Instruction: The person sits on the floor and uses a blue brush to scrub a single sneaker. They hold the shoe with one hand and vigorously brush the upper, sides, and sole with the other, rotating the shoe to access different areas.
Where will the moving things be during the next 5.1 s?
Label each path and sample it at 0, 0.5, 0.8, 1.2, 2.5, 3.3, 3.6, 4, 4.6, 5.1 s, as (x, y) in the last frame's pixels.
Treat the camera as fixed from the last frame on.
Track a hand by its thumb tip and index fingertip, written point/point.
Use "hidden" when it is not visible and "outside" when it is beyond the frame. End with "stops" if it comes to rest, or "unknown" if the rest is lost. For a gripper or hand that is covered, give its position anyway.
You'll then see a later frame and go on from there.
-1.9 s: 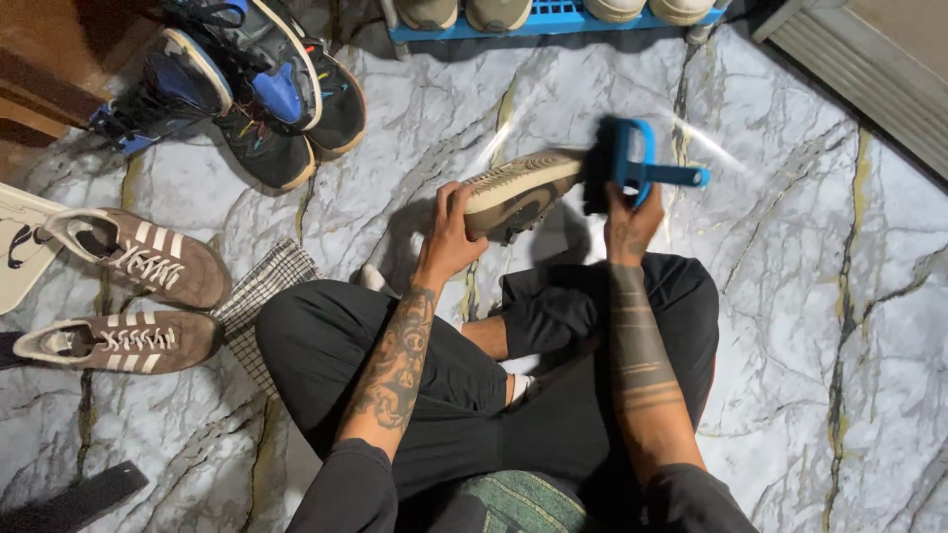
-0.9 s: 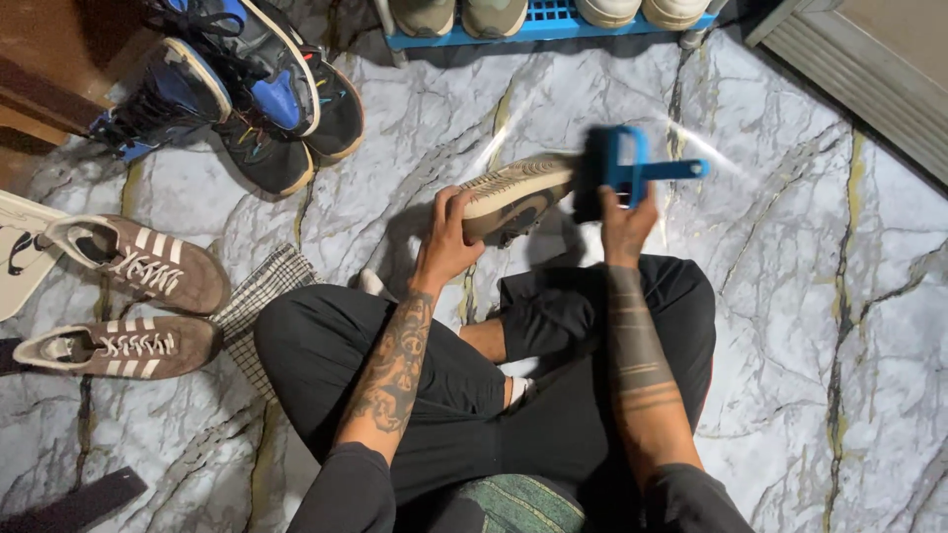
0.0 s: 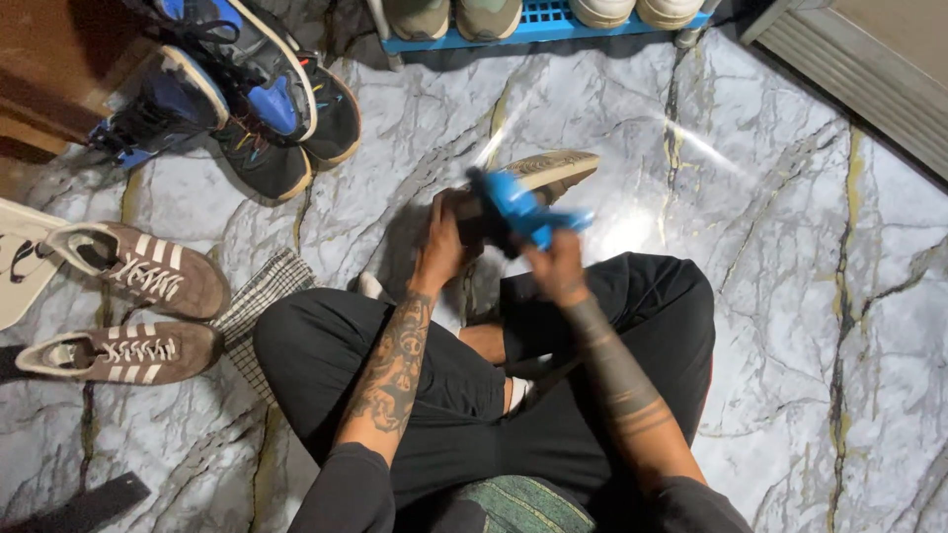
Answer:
brown sneaker with white swoosh: (536, 185) (539, 183) (522, 194) (521, 199) (532, 192) (501, 202) (527, 198) (521, 201) (517, 204) (489, 212)
blue scrub brush: (512, 209) (512, 211) (588, 176) (620, 171) (490, 233) (536, 190) (598, 171) (624, 165) (596, 169) (534, 187)
left hand: (475, 236)/(463, 193) (477, 238)/(464, 190) (483, 241)/(474, 193) (485, 240)/(469, 191) (495, 243)/(479, 192) (481, 241)/(466, 193) stops
right hand: (525, 246)/(537, 246) (522, 244)/(530, 225) (584, 220)/(591, 214) (609, 195)/(624, 181) (520, 272)/(499, 228) (540, 219)/(545, 214) (603, 205)/(599, 197) (608, 187)/(619, 182) (591, 191)/(598, 191) (543, 216)/(547, 204)

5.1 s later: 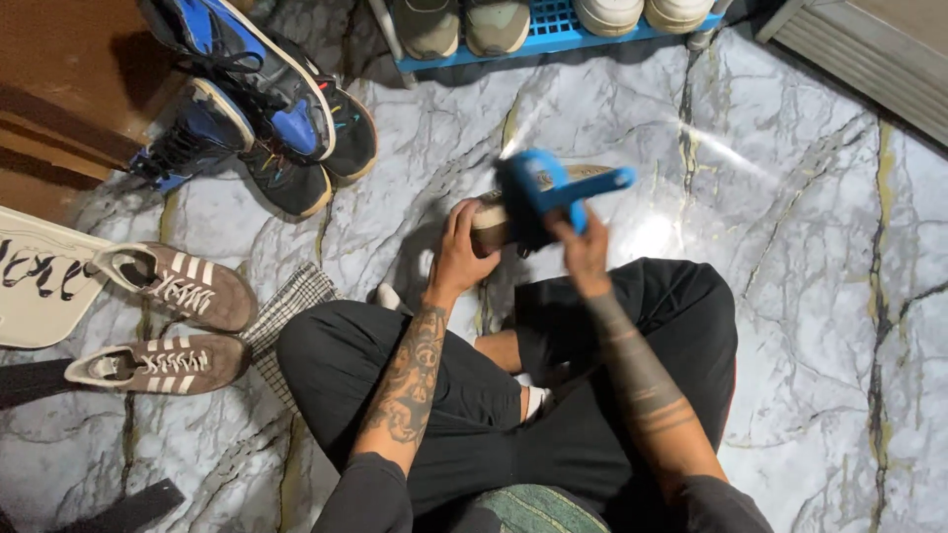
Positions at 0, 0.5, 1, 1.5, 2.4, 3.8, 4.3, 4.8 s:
brown sneaker with white swoosh: (501, 221) (535, 199) (554, 195) (537, 205) (548, 188) (529, 213) (500, 221) (549, 198)
blue scrub brush: (545, 194) (492, 234) (526, 209) (630, 171) (521, 211) (631, 170) (542, 200) (509, 221)
left hand: (495, 251)/(481, 202) (492, 245)/(466, 203) (496, 243)/(476, 200) (502, 247)/(480, 202) (488, 247)/(470, 207) (497, 249)/(480, 202) (495, 249)/(483, 202) (483, 275)/(490, 233)
right hand: (555, 223)/(559, 211) (514, 265)/(521, 249) (547, 252)/(545, 212) (628, 218)/(641, 190) (524, 235)/(533, 230) (624, 187)/(634, 180) (552, 218)/(558, 215) (526, 251)/(529, 244)

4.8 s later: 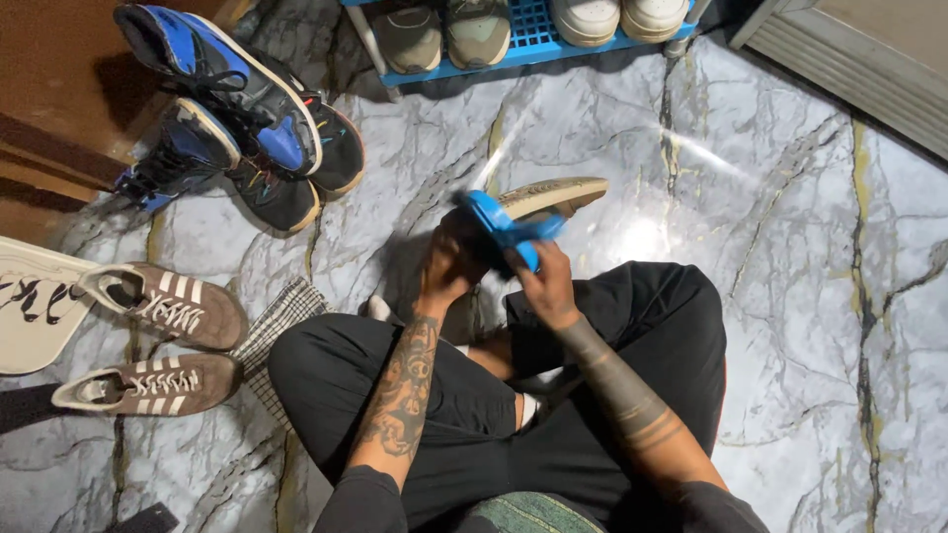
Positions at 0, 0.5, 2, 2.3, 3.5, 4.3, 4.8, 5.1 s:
brown sneaker with white swoosh: (533, 207) (535, 216) (487, 232) (526, 218) (522, 220) (513, 224) (521, 211) (518, 207)
blue scrub brush: (496, 231) (526, 210) (521, 206) (627, 175) (607, 185) (561, 198) (642, 172) (647, 176)
left hand: (471, 286)/(478, 244) (486, 258)/(472, 215) (488, 261)/(466, 213) (490, 258)/(472, 212) (496, 256)/(464, 207) (498, 257)/(455, 215) (491, 253)/(455, 205) (477, 247)/(445, 205)
right hand: (514, 260)/(517, 252) (551, 242)/(546, 217) (533, 231)/(539, 222) (627, 220)/(649, 194) (609, 216)/(614, 213) (573, 227)/(577, 220) (637, 205)/(645, 194) (629, 194)/(632, 194)

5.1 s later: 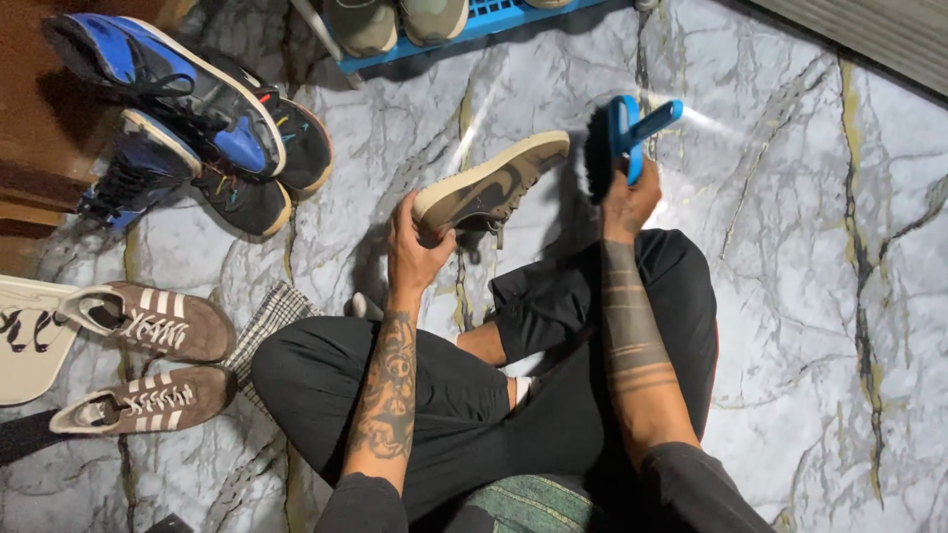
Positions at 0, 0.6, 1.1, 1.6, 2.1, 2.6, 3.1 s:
brown sneaker with white swoosh: (490, 187) (472, 200) (478, 197) (471, 196) (479, 193) (478, 195) (473, 197)
blue scrub brush: (624, 141) (558, 157) (610, 143) (519, 189) (551, 155) (603, 147) (563, 162)
left hand: (452, 233)/(414, 192) (415, 222)/(422, 227) (459, 253)/(399, 218) (449, 232)/(417, 199) (440, 222)/(419, 204) stops
right hand: (607, 162)/(609, 160) (566, 179)/(571, 170) (600, 162)/(606, 162) (525, 232)/(524, 221) (564, 198)/(563, 175) (593, 179)/(602, 175) (564, 185)/(572, 173)

